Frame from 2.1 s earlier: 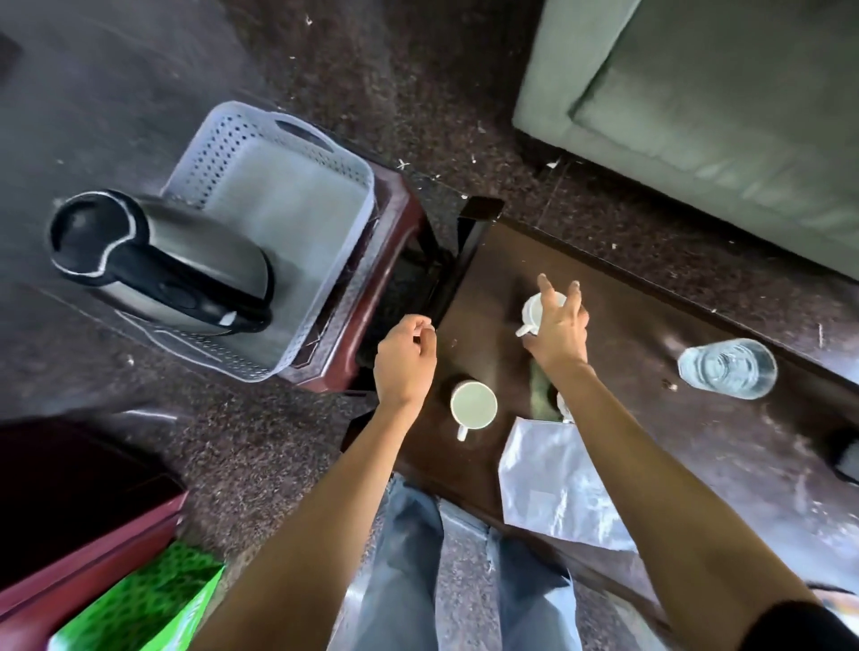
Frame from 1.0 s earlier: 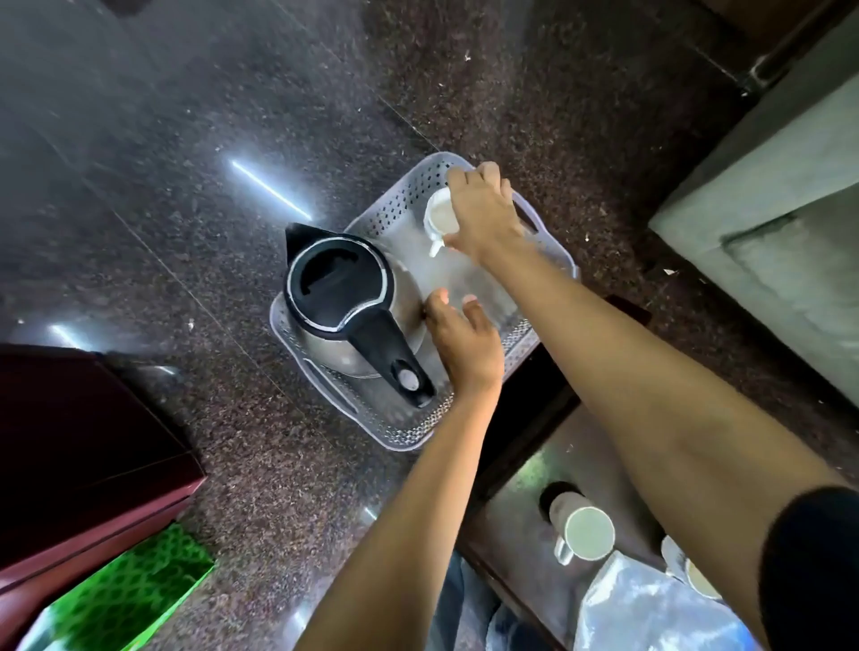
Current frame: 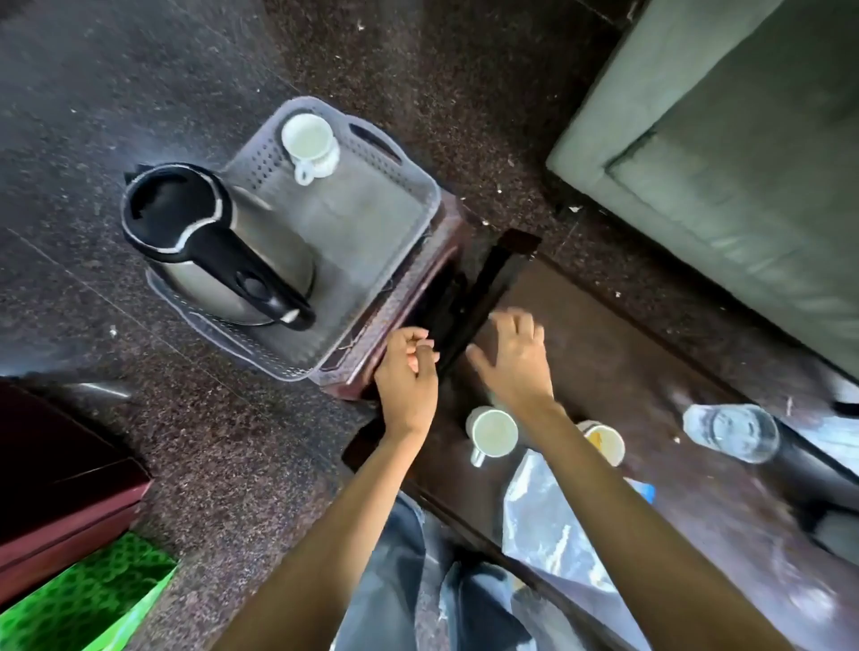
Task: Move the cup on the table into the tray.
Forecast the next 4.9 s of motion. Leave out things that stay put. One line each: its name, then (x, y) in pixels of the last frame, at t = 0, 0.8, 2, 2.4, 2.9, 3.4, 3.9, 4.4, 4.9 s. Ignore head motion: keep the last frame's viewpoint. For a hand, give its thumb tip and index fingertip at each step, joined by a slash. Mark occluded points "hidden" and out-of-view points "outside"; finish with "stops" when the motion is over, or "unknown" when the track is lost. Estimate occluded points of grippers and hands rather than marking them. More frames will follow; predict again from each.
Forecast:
tall white mug: (493, 432) (480, 313) (346, 171) stops
white cup with amber liquid: (601, 444) (601, 444) (601, 444) (601, 444) (594, 445) (497, 272) (374, 202) (368, 198) (371, 192)
left hand: (418, 344)/(424, 336) (389, 319)/(390, 311) (350, 251)/(349, 246) (468, 361)/(468, 355) (514, 429)/(510, 417) (386, 297)/(385, 290) (345, 256)/(341, 249) (351, 257)/(345, 253) (351, 249)/(344, 244)
right hand: (471, 349)/(495, 318) (453, 327)/(505, 295) (360, 190)/(398, 165) (527, 381)/(583, 352) (582, 459)/(598, 427) (487, 292)/(503, 236) (388, 219)/(391, 176) (363, 228)/(397, 169) (405, 208)/(384, 150)

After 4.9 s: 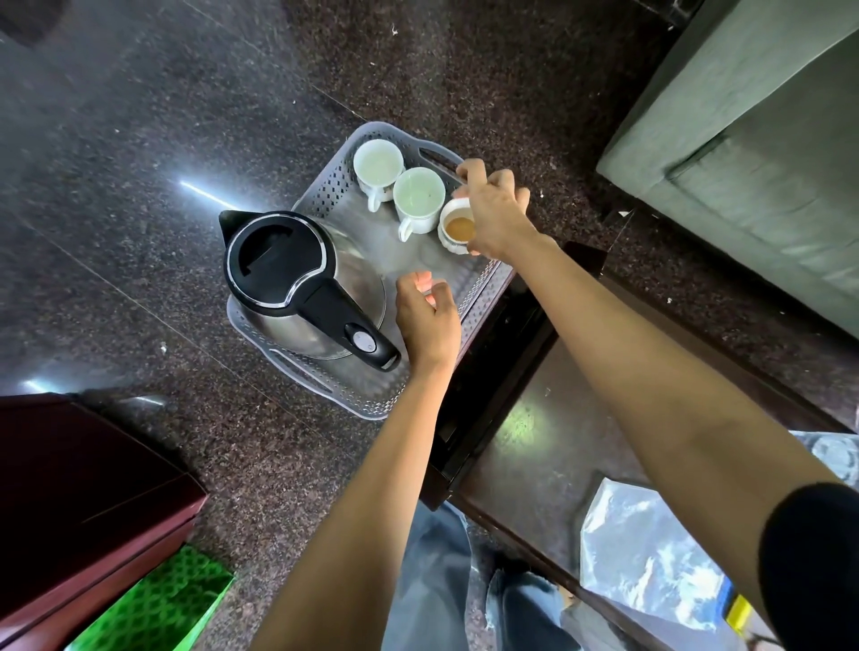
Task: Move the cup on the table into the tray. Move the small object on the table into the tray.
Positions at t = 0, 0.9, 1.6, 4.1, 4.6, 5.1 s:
yellow stick clip: (738, 612) (738, 612) (738, 612) hidden (380, 241) (380, 241)
small purple object: (748, 581) (748, 581) (748, 581) (462, 228) (357, 214) (342, 225)
left hand: (435, 283)/(424, 277) (652, 433)/(638, 419) (775, 624)/(760, 610) unknown
right hand: (484, 235)/(463, 176) (681, 464)/(705, 426) (768, 634)/(779, 602) (456, 244)/(468, 221) (366, 216)/(361, 216) (339, 218)/(345, 223)

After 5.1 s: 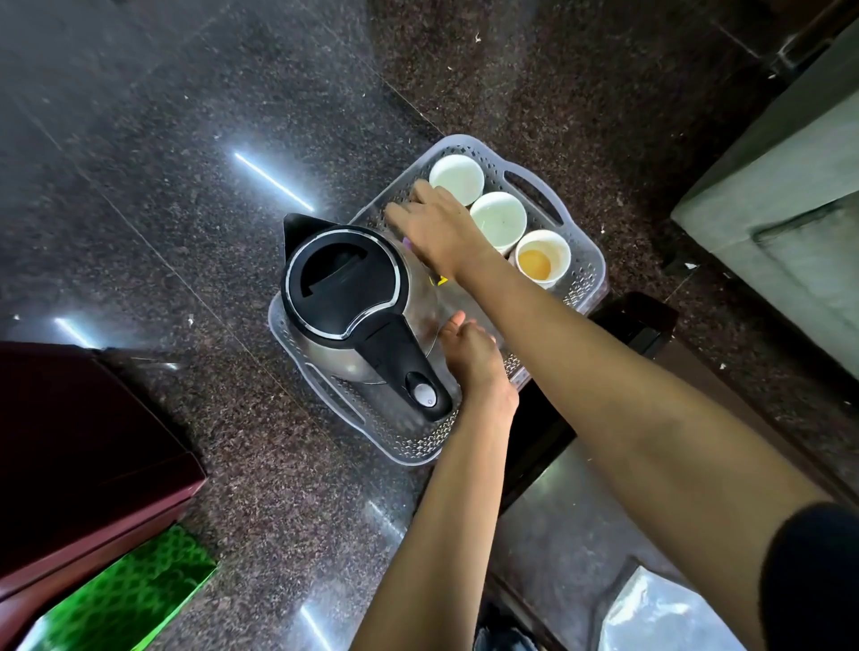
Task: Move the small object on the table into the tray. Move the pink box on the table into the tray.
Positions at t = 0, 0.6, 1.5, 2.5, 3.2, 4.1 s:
left hand: (475, 317)/(489, 317) (516, 343)/(523, 328) outside outside outside outside
right hand: (406, 234)/(409, 239) (671, 332)/(693, 302) outside outside outside outside

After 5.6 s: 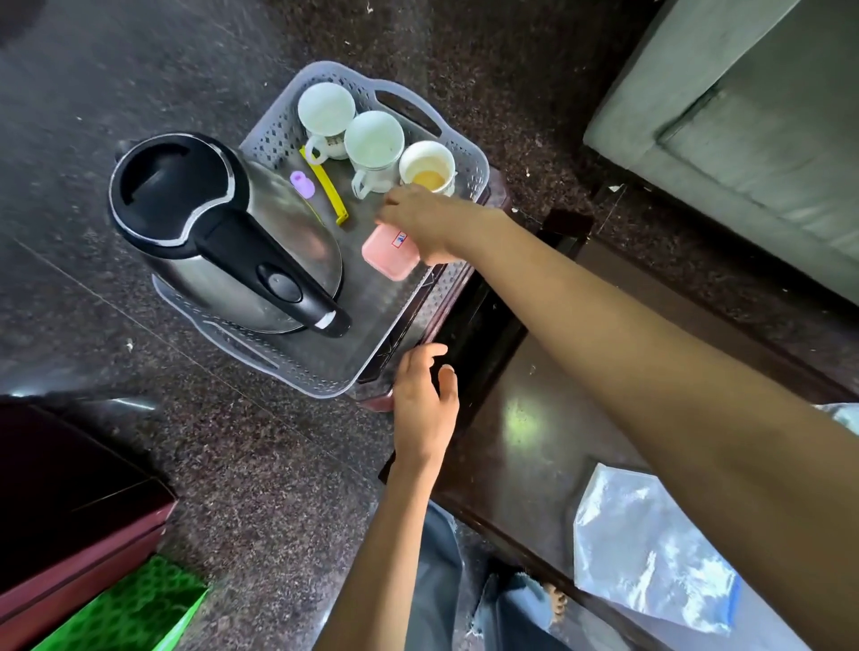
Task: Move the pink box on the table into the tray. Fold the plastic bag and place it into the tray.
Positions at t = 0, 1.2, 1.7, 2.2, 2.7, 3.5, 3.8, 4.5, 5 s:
pink box: outside outside outside (776, 475) (474, 232) (399, 229) (399, 227) (399, 227) hidden
clear plastic bag with blue zipper: (651, 548) (651, 548) (651, 548) (651, 548) (651, 548) (651, 548) (651, 548) (651, 548) (672, 541)
left hand: (443, 366)/(444, 347) (827, 637)/(835, 623) (824, 642)/(834, 632) (666, 460)/(673, 443) (475, 359)/(476, 343) (448, 354)/(451, 336) (470, 369)/(474, 353) (627, 542)/(632, 502) (653, 537)/(672, 496)
right hand: (426, 237)/(381, 212) outside outside (753, 509)/(795, 457) (516, 257)/(459, 197) (442, 232)/(374, 195) (461, 236)/(437, 163) (668, 561)/(683, 522) (676, 557)/(705, 533)

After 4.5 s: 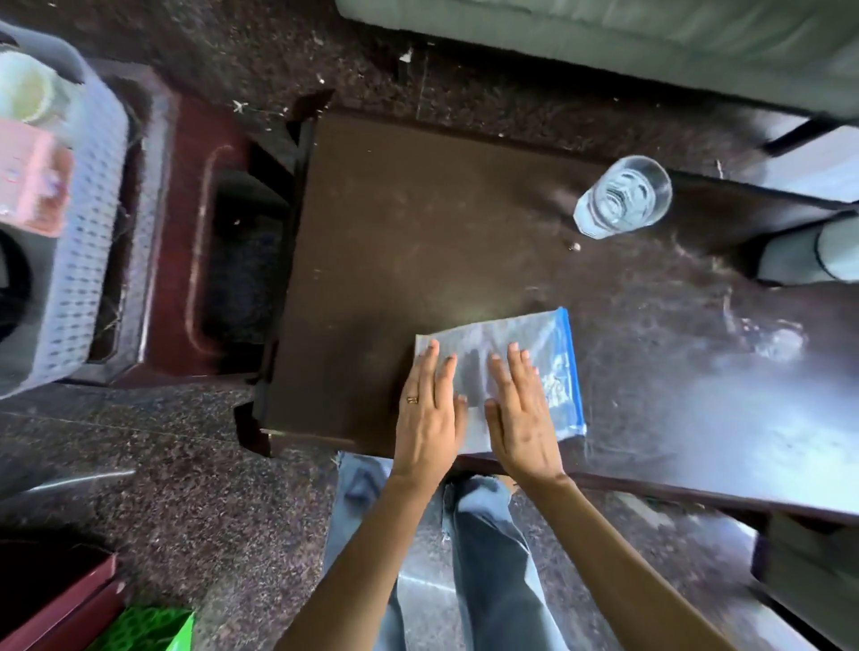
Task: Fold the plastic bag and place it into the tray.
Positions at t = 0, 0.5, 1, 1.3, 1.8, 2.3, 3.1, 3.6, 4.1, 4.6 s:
clear plastic bag with blue zipper: (489, 380) (513, 375) (508, 374) (510, 373) (526, 376) (556, 370) (557, 372) (560, 374) (559, 356) (554, 357)
left hand: (457, 395)/(447, 357) (498, 380)/(501, 334) (489, 372)/(472, 323) (474, 358)/(430, 322) (495, 376)/(480, 348) (601, 375)/(556, 339) (556, 316)/(552, 318) (560, 334)/(562, 334) (577, 348)/(566, 302) (563, 332)/(559, 279)
right hand: (494, 394)/(500, 353) (520, 387)/(544, 355) (518, 362)/(537, 327) (529, 362)/(559, 330) (529, 362)/(557, 330) (597, 394)/(618, 368) (582, 411)/(586, 391) (578, 403)/(587, 392) (569, 405)/(591, 389) (559, 394)/(573, 401)

